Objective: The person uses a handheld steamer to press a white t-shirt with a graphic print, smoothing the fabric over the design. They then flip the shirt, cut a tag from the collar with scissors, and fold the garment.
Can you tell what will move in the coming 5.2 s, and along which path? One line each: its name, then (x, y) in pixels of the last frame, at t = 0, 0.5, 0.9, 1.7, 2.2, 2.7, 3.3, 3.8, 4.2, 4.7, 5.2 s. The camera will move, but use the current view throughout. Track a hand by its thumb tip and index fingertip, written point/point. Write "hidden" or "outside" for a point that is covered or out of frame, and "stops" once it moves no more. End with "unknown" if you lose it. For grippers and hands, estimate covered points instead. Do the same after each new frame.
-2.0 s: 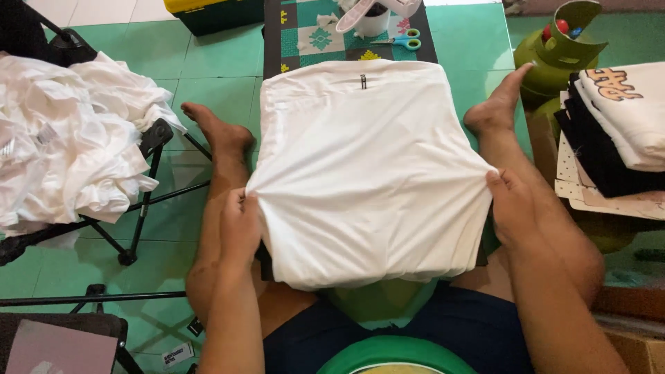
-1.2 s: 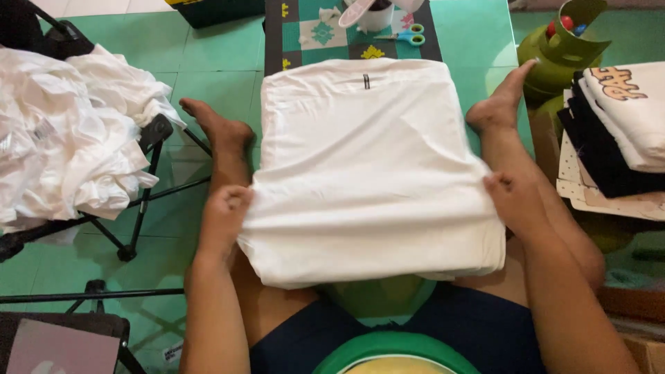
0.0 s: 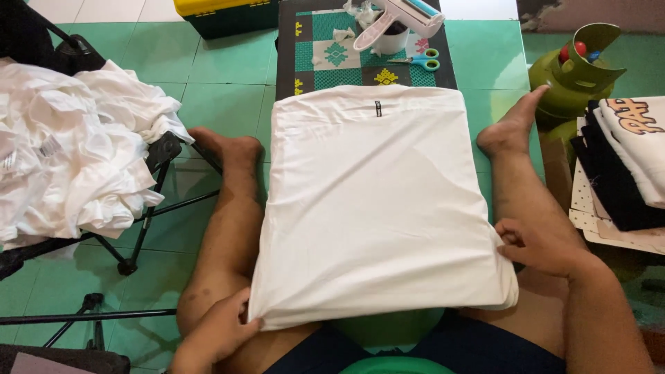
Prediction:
white t-shirt: (380, 204) (382, 192) (382, 192) (380, 196) (378, 194) (382, 192) (388, 189) (389, 194) (387, 195) (383, 194) (383, 189)
left hand: (259, 320)/(260, 308) (299, 164)/(297, 157) (337, 84)/(331, 75) (340, 97)/(339, 93) (341, 94)/(340, 91) (335, 94)/(338, 92) (342, 94)/(347, 92) (345, 96)/(348, 87) (292, 100)/(286, 85) (269, 86)/(269, 90) (274, 79)/(272, 83)
right hand: (495, 250)/(492, 250) (464, 155)/(463, 150) (368, 73)/(362, 69) (356, 86)/(351, 81) (356, 77)/(352, 78) (364, 45)/(383, 12) (385, 72)/(380, 69) (394, 78)/(387, 76) (465, 90)/(466, 86) (471, 77)/(472, 83) (472, 64)/(472, 65)

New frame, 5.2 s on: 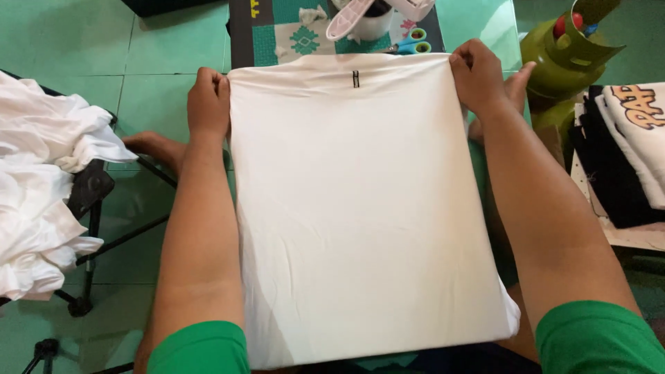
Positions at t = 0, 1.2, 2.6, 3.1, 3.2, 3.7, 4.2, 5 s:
white t-shirt: (362, 206) (361, 223) (363, 249) (365, 248) (361, 236) (356, 201) (354, 191) (351, 188)
left hand: (221, 80)/(219, 85) outside/(262, 365) outside (190, 369)/(195, 336) (185, 318)/(191, 303) (230, 242)/(210, 215) (233, 222)/(235, 219) (197, 210)/(193, 212)
right hand: (457, 56)/(456, 56) (490, 327)/(484, 320) (500, 299)/(499, 313) (539, 282)/(518, 276) (534, 247)/(512, 245) (484, 271)/(466, 230) (499, 212)/(489, 210) (487, 175)/(490, 175)

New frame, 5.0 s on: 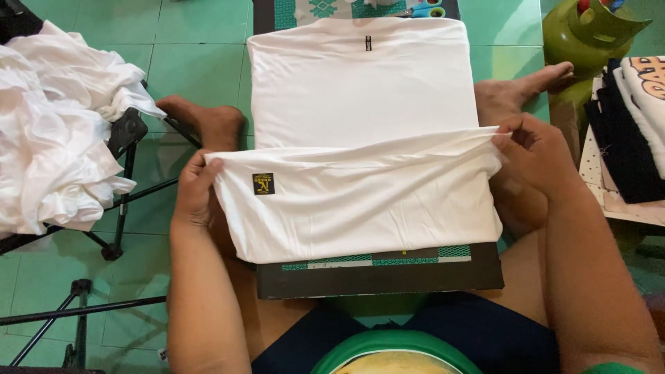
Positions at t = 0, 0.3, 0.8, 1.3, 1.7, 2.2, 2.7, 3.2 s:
white t-shirt: (364, 145) (364, 132) (368, 138) (367, 136) (367, 137) (367, 137) (364, 134) (362, 115)
left hand: (221, 161)/(217, 163) (205, 134)/(204, 133) (242, 146)/(242, 138) (227, 140)/(229, 140) (231, 139)/(232, 140) (227, 140)/(228, 141) (209, 119)/(206, 118) (204, 36)/(202, 29)
right hand: (498, 137)/(500, 138) (518, 109)/(517, 118) (494, 126)/(492, 126) (505, 110)/(497, 112) (491, 126)/(489, 121) (492, 128)/(496, 138) (508, 99)/(512, 88) (505, 25)/(511, 12)

